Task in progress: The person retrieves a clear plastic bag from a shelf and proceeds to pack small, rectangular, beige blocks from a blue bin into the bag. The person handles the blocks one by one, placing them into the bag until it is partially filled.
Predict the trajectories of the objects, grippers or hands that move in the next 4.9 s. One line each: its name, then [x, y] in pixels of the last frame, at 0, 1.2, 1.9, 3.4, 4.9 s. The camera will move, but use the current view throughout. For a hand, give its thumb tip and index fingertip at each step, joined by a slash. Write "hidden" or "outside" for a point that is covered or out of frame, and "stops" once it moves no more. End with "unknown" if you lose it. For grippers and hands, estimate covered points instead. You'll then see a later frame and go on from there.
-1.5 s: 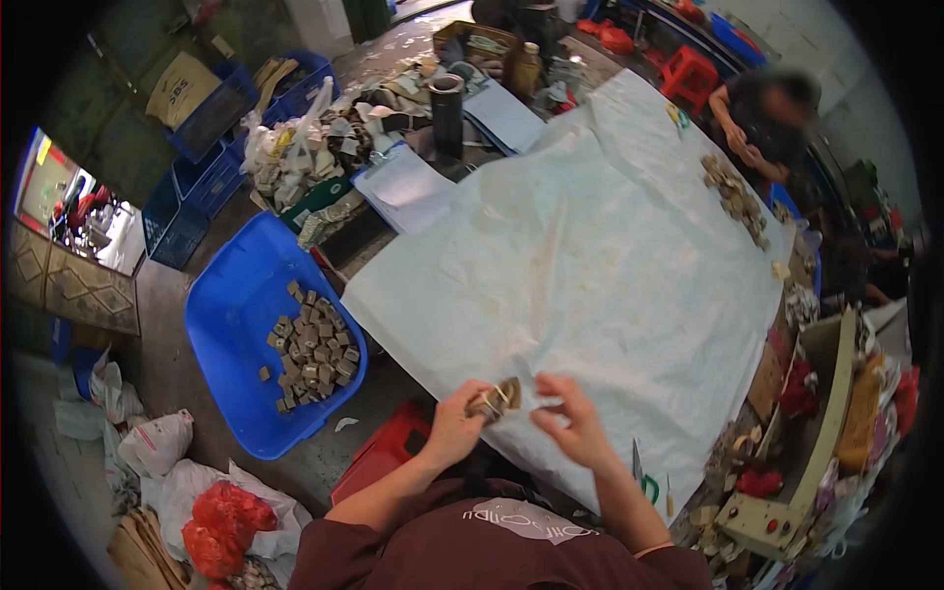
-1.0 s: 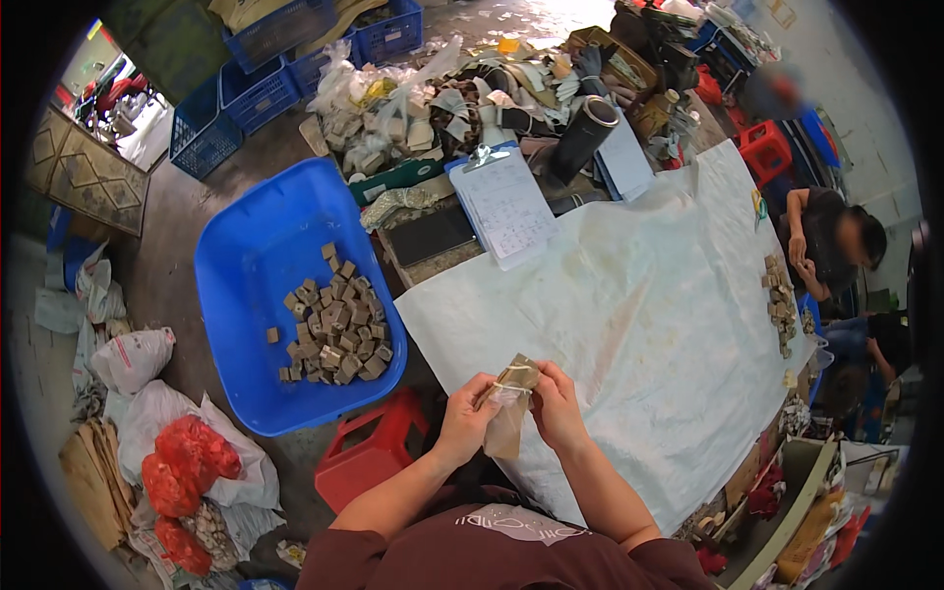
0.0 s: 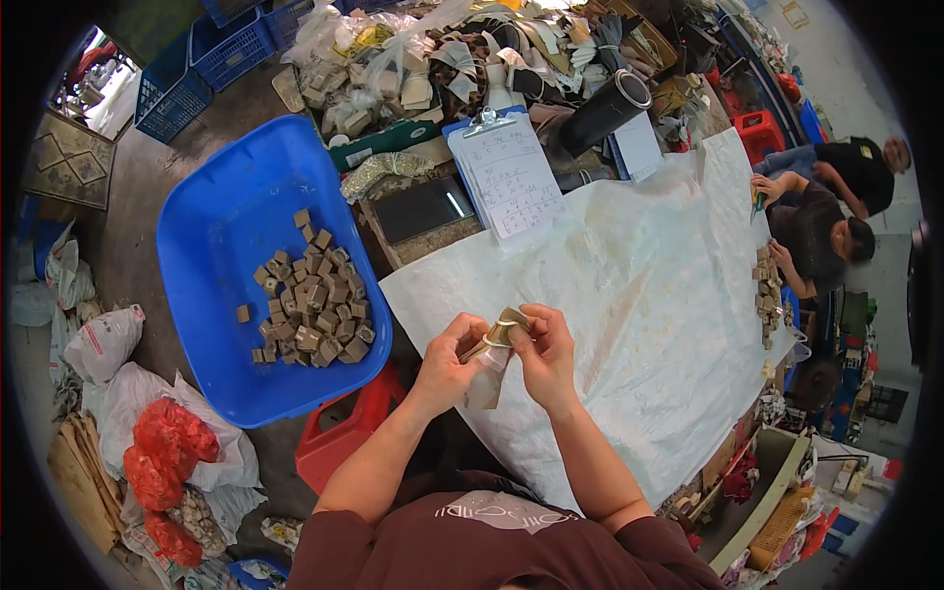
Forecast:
brown tape wrapper scrap: [494, 351] [484, 375] [423, 154] [420, 187] [420, 187]
small beige block: hidden hidden hidden [329, 271] [455, 481]
left hand: [494, 351]/[489, 336] [482, 358]/[482, 352] [430, 192]/[440, 156] [329, 283]/[322, 275] [457, 500]/[427, 483]
right hand: [513, 331]/[515, 313] [484, 369]/[486, 361] [515, 387]/[515, 373] [454, 358]/[447, 345] [467, 486]/[450, 466]

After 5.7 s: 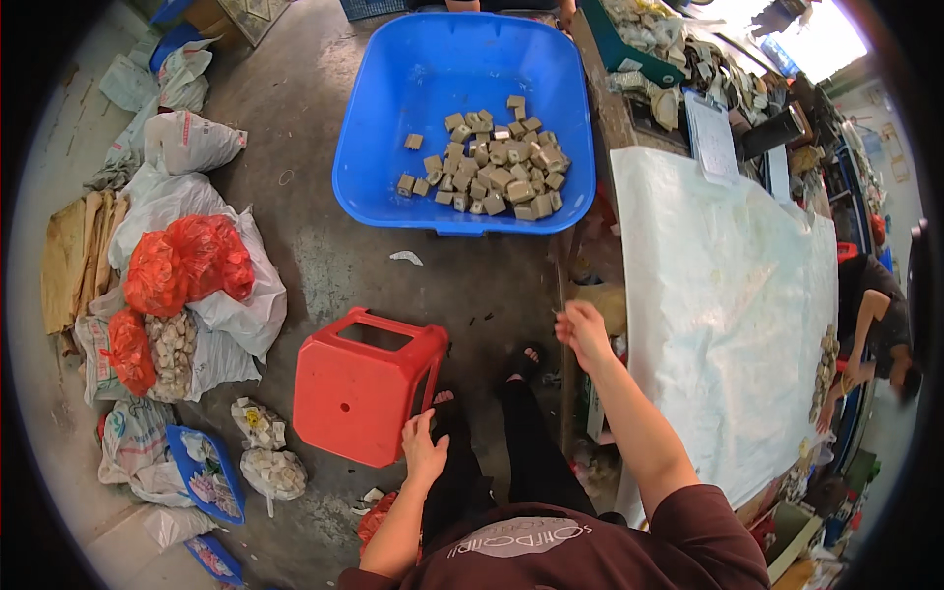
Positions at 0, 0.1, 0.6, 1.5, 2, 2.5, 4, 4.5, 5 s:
red plastic stool: [366, 389] [366, 389] [362, 381] [375, 299] [375, 301] [362, 302] hidden hidden [336, 297]
red plastic bag: hidden [623, 371] [623, 371] [623, 371] [619, 398] [632, 420] [614, 423] stops
crumpled translucent plastic bag: hidden hidden hidden hidden hidden hidden [636, 390] [637, 387] [548, 392]
left hand: [444, 440]/[427, 409] [421, 445]/[397, 416] [356, 440]/[352, 439] [390, 361]/[382, 347] [394, 317]/[383, 301] [391, 319]/[380, 302] unknown
right hand: [566, 308]/[563, 306] [567, 353]/[565, 351] [557, 438]/[560, 436] [615, 335]/[624, 331] [620, 391]/[629, 392] [647, 423]/[651, 426] [642, 390]/[645, 393] [630, 394]/[629, 395] [536, 398]/[536, 399]

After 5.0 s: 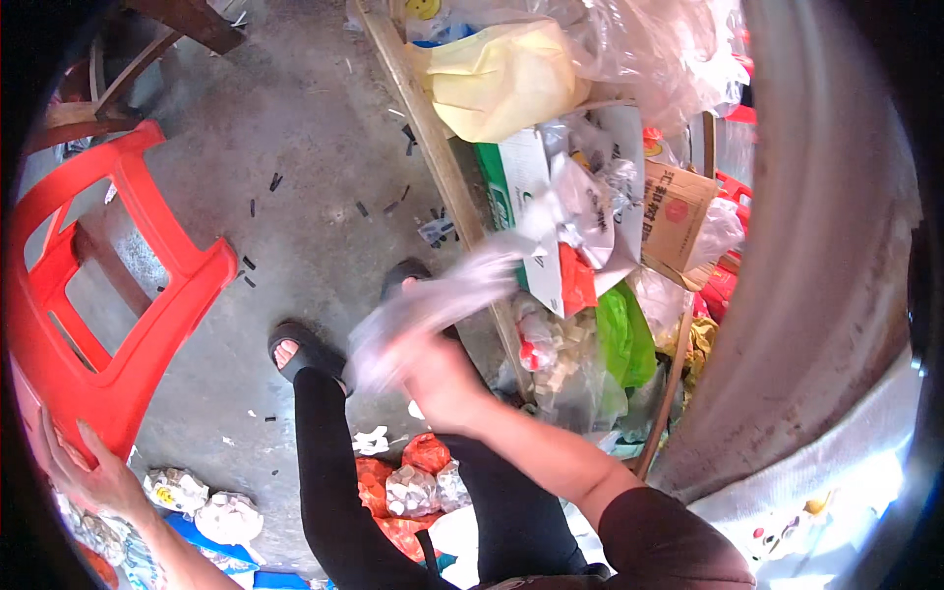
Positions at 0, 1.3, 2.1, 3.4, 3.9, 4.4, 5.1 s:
crumpled translucent plastic bag: [443, 302] [489, 308] [598, 238] hidden hidden hidden hidden
clear plastic bag with yellow logo: [584, 206] [584, 206] [603, 269] [466, 277] [304, 427] hidden hidden
left hand: [71, 422]/[46, 410] [471, 464]/[477, 407] [359, 344]/[354, 320] [340, 338]/[347, 326] [230, 424]/[251, 396] unknown
right hand: [423, 344]/[424, 345] [498, 406]/[496, 384] [556, 264]/[550, 258] [428, 361]/[417, 355] [399, 497]/[393, 489] unknown

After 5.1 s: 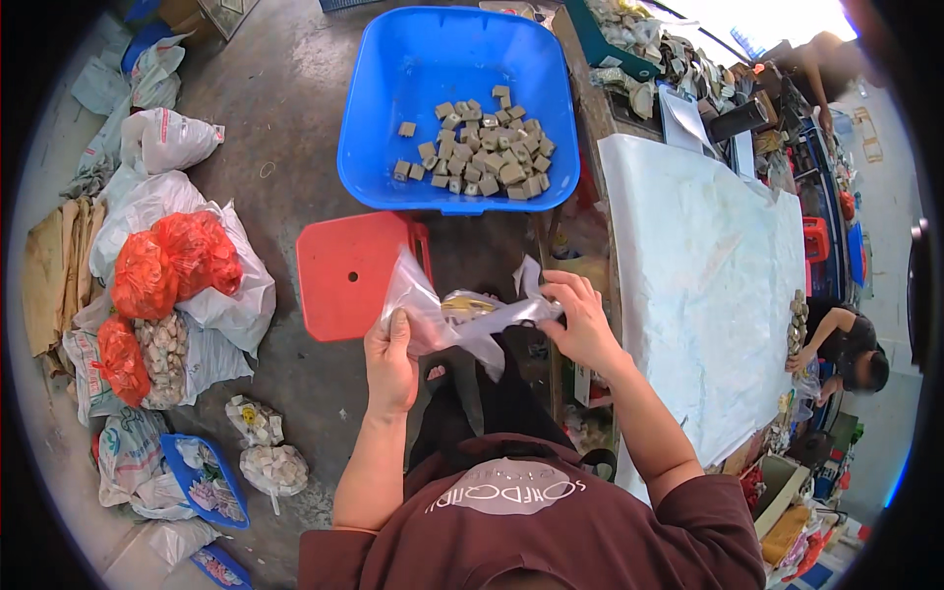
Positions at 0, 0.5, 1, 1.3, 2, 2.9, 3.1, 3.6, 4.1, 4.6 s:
clear plastic bag with yellow logo: [466, 313] [531, 203] [626, 182] [619, 190] [554, 88] [414, 38] [425, 47] [458, 48] [439, 57] [436, 45]
handful of beige blocks: hidden hidden hidden hidden [497, 94] [497, 94] [505, 104] [452, 70] [442, 64] [442, 64]
handful of beige blocks: hidden hidden hidden hidden hidden hidden hidden [511, 75] [498, 113] [454, 61]
left hand: [397, 310]/[420, 314] [452, 169]/[461, 174] [608, 223]/[601, 207] [527, 213]/[529, 212] [495, 138]/[492, 126] [358, 54]/[371, 57] [371, 51]/[381, 56] [420, 37]/[429, 42] [385, 51]/[392, 55] [384, 37]/[390, 41]
right hand: [542, 327]/[542, 293] [559, 239]/[562, 241] [612, 199]/[606, 215] [672, 171]/[676, 187] [581, 95]/[578, 116] [495, 110]/[499, 90] [499, 117]/[500, 101] [459, 54]/[459, 58] [499, 127]/[496, 115] [446, 78]/[450, 78]

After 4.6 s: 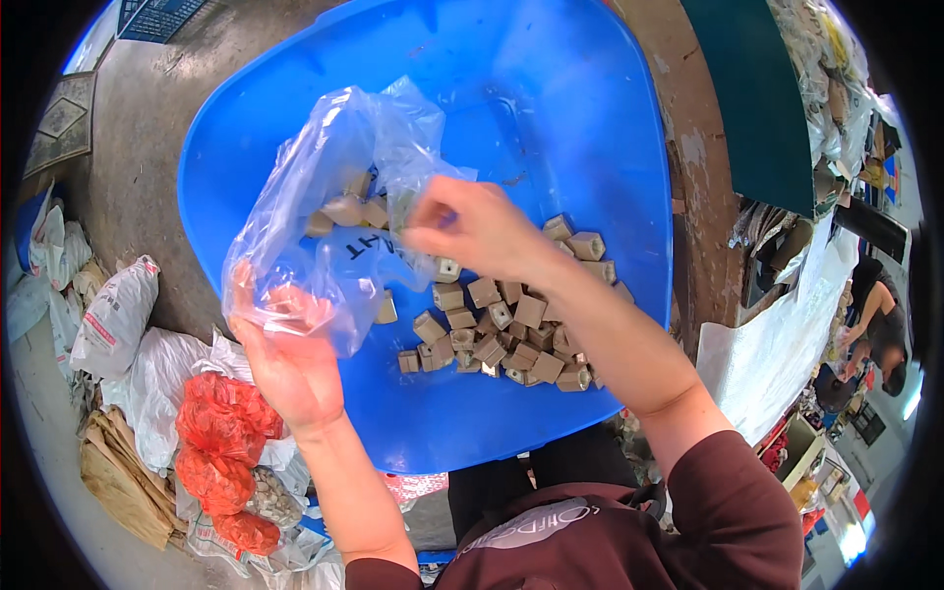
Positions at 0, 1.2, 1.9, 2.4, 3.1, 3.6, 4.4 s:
clear plastic bag with yellow logo: [347, 214] [356, 226] [350, 228] [351, 230] [345, 248] stops
handful of beige blocks: hidden hidden hidden hidden [482, 238] [409, 245] hidden
handful of beige blocks: hidden hidden hidden hidden hidden [549, 246] [520, 233]
left hand: [234, 319]/[246, 266] [277, 346]/[294, 332] [320, 378]/[287, 320] [325, 386]/[294, 326] [320, 391]/[287, 331] stops
right hand: [415, 258]/[413, 206] [481, 224]/[481, 193] [474, 264]/[482, 237] [452, 221]/[449, 221] [488, 250]/[480, 219] [412, 253]/[417, 226] [529, 251]/[521, 207]

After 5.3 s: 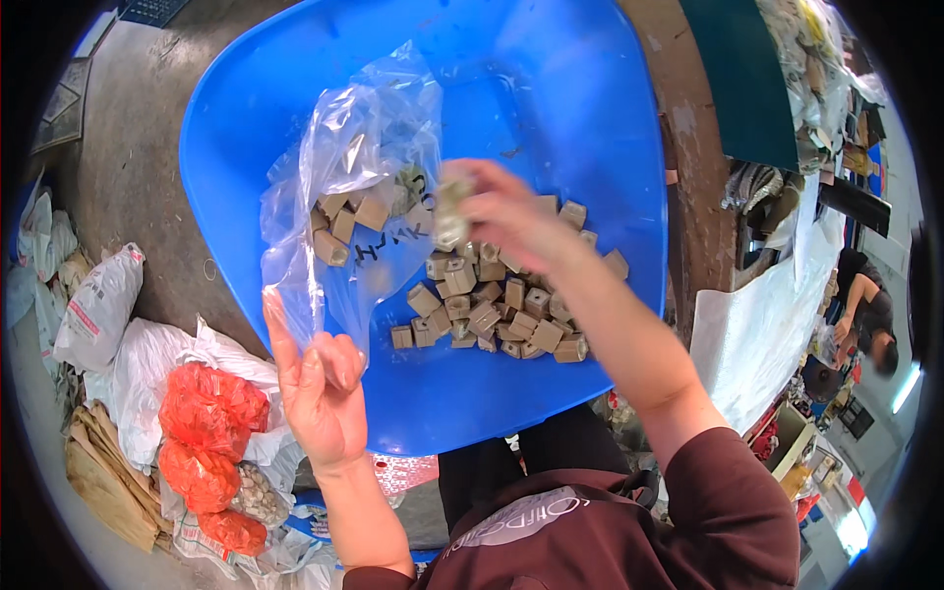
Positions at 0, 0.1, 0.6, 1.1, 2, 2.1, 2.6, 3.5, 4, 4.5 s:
clear plastic bag with yellow logo: [354, 199] [352, 189] [357, 216] [361, 201] [352, 219] [349, 222] [352, 221] [334, 229] [323, 218] [321, 204]
handful of beige blocks: [451, 211] [368, 216] hidden hidden hidden hidden hidden hidden hidden hidden
handful of beige blocks: [558, 209] [558, 209] [539, 211] [392, 226] hidden hidden hidden hidden hidden hidden
small beige block: hidden hidden hidden hidden [451, 189] [462, 188] [404, 225] hidden hidden hidden
small beige block: hidden hidden hidden hidden hidden hidden hidden [300, 250] [310, 247] [312, 306]
left hand: [309, 353]/[272, 289] [302, 351]/[266, 285] [316, 372]/[316, 345] [350, 356]/[259, 298] [338, 388]/[239, 312] [335, 392]/[234, 315] [360, 397]/[251, 312] [322, 417]/[227, 322] [339, 399]/[237, 332] [288, 344]/[251, 292]
right hand: [456, 206]/[441, 173] [383, 232]/[375, 184] [535, 224]/[532, 199] [403, 220]/[408, 192] [445, 209]/[449, 175] [449, 213]/[453, 172] [395, 246]/[406, 214] [409, 197]/[403, 167] [327, 262]/[325, 232] [349, 320]/[328, 278]

